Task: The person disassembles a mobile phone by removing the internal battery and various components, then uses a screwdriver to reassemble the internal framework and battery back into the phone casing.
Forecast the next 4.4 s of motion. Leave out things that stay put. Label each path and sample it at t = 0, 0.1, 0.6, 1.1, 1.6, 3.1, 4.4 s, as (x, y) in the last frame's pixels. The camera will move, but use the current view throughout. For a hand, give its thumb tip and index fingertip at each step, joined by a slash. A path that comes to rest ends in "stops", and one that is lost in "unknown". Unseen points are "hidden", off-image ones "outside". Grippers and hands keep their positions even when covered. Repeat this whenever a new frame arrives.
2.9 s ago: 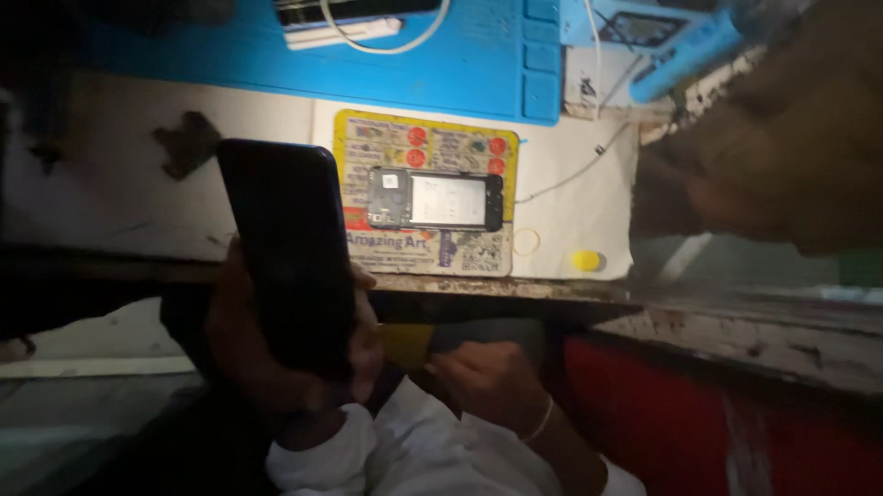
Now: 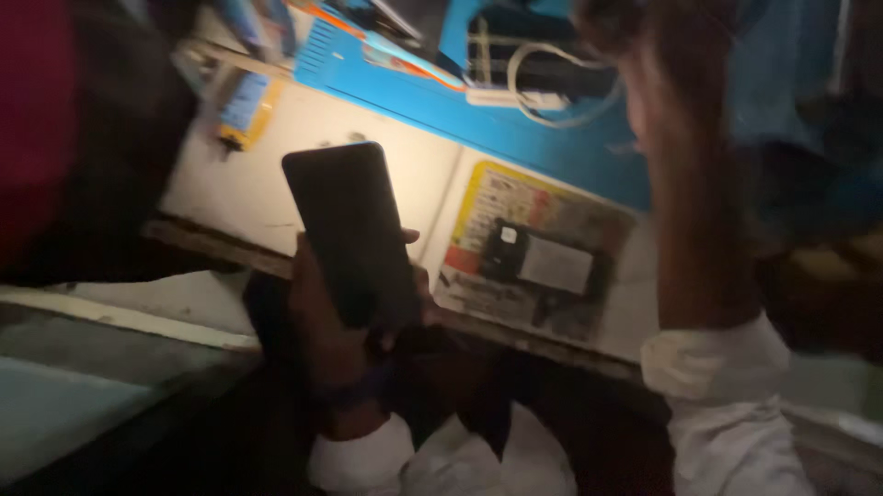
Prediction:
black smartphone with flashlight on: (353, 237) (381, 237) (695, 265) outside outside hidden outside
left hand: (296, 232)/(409, 234) (325, 236)/(431, 242) (647, 306)/(653, 262) outside outside outside (662, 83)/(653, 94)

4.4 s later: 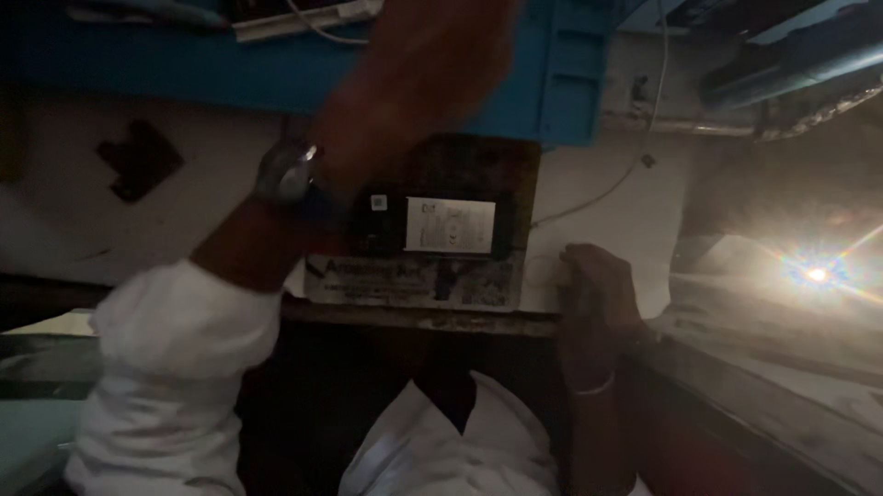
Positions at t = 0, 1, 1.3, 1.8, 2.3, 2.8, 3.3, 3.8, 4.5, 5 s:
orange and black precision screwdriver: hidden (533, 371) (526, 368) (540, 365) (549, 353) (546, 348) (493, 340) (446, 272) (418, 291) (415, 298)
left hand: outside/(508, 8) (426, 357)/(427, 354) (434, 350)/(438, 355) (444, 338)/(448, 335) (458, 339)/(460, 342) (456, 338)/(458, 340) (391, 349)/(406, 336) (354, 303)/(385, 285) (359, 307)/(375, 292) (363, 308)/(380, 280)
right hand: (569, 269)/(574, 255) (498, 370)/(582, 347) (489, 387)/(606, 368) (503, 365)/(618, 368) (520, 382)/(642, 350) (497, 358)/(625, 341) (453, 340)/(556, 333) (423, 281)/(479, 260) (413, 294)/(442, 283) (417, 295)/(431, 289)

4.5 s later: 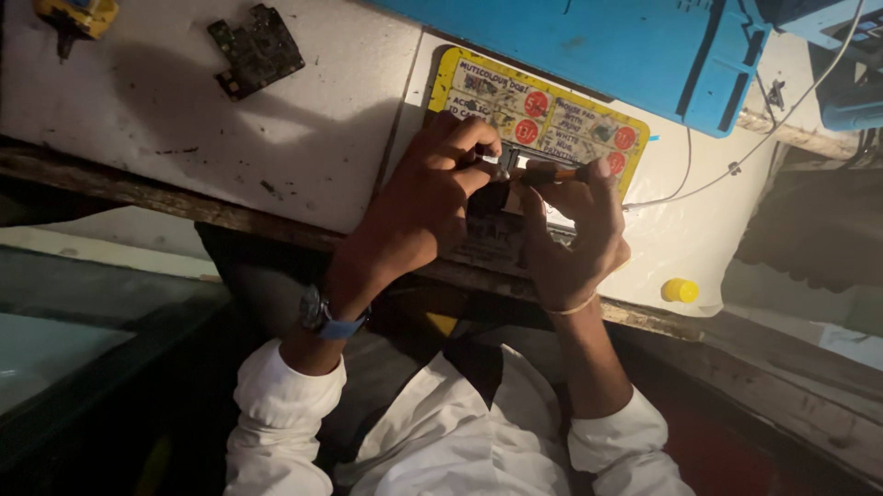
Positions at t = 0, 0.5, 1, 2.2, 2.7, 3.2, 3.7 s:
orange and black precision screwdriver: (550, 174) (556, 175) (548, 177) (562, 139) (578, 142) (582, 149) (567, 147)
left hand: (465, 191)/(488, 177) (467, 194)/(495, 166) (487, 194)/(489, 176) (490, 258)/(503, 168) (513, 257)/(519, 169) (501, 247)/(520, 160) (478, 240)/(520, 171)
right hand: (525, 186)/(602, 156) (538, 183)/(603, 153) (522, 177)/(577, 161) (527, 177)/(585, 137) (535, 174)/(598, 143) (539, 173)/(601, 145) (540, 164)/(595, 131)

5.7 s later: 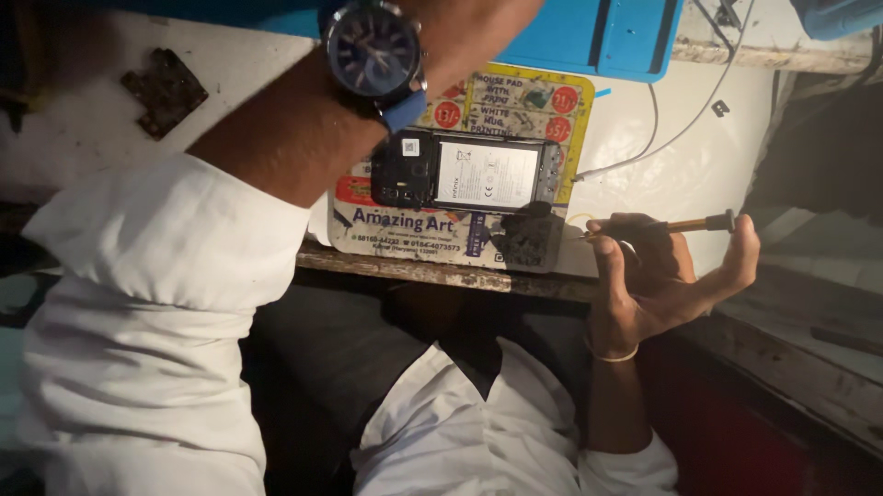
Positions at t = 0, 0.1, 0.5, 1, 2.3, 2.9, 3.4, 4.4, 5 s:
orange and black precision screwdriver: (654, 227) (660, 225) (672, 228) (666, 222) (640, 236) (623, 195) (602, 190) (589, 179) (588, 165)
right hand: (610, 226)/(740, 224) (614, 226)/(745, 228) (619, 227)/(755, 234) (608, 230)/(751, 223) (590, 238)/(722, 226) (579, 198)/(693, 198) (565, 195)/(655, 193) (562, 182)/(640, 184) (563, 174)/(654, 167)

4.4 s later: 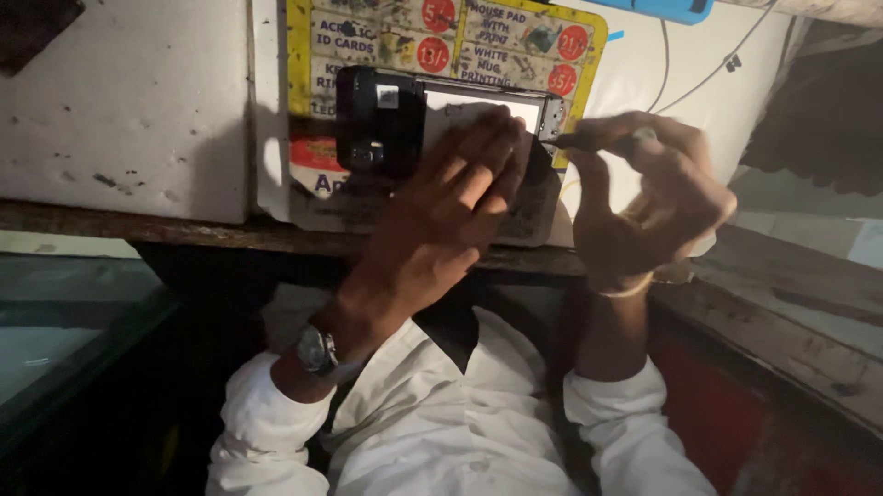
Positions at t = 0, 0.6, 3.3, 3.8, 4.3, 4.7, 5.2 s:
orange and black precision screwdriver: (600, 141) (601, 123) (610, 110) (607, 93) (673, 169) (647, 190) (612, 195)
left hand: (491, 206)/(515, 166) (493, 198)/(528, 154) unknown
right hand: (565, 142)/(665, 150) (568, 134)/(684, 128) (554, 130)/(665, 102) (569, 125)/(670, 73) (616, 169)/(784, 171) (589, 193)/(732, 188) (560, 198)/(700, 184)

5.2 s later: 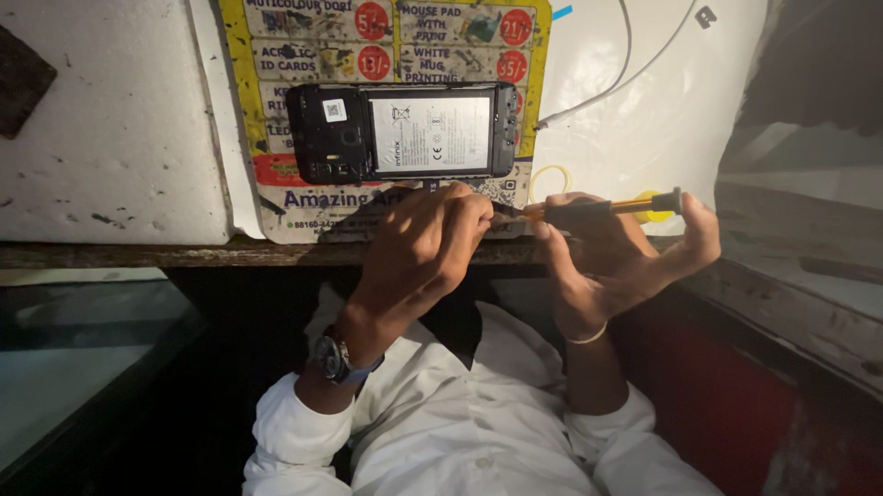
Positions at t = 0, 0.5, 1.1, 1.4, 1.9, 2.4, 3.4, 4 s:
orange and black precision screwdriver: (595, 209) (586, 208) (582, 213) (577, 216) (597, 197) (585, 198) (597, 189) (573, 192)
left hand: (487, 218)/(479, 213) (486, 221)/(479, 217) (476, 217)/(477, 216) (473, 215)/(478, 208) (496, 193)/(501, 174) (489, 197)/(495, 178) (489, 200)/(488, 179) (495, 214)/(499, 186)
right hand: (545, 214)/(682, 193) (541, 217)/(602, 187) (533, 225)/(653, 191) (518, 212)/(589, 190) (546, 194)/(662, 214) (541, 194)/(639, 216) (557, 190)/(679, 199) (544, 184)/(634, 204)

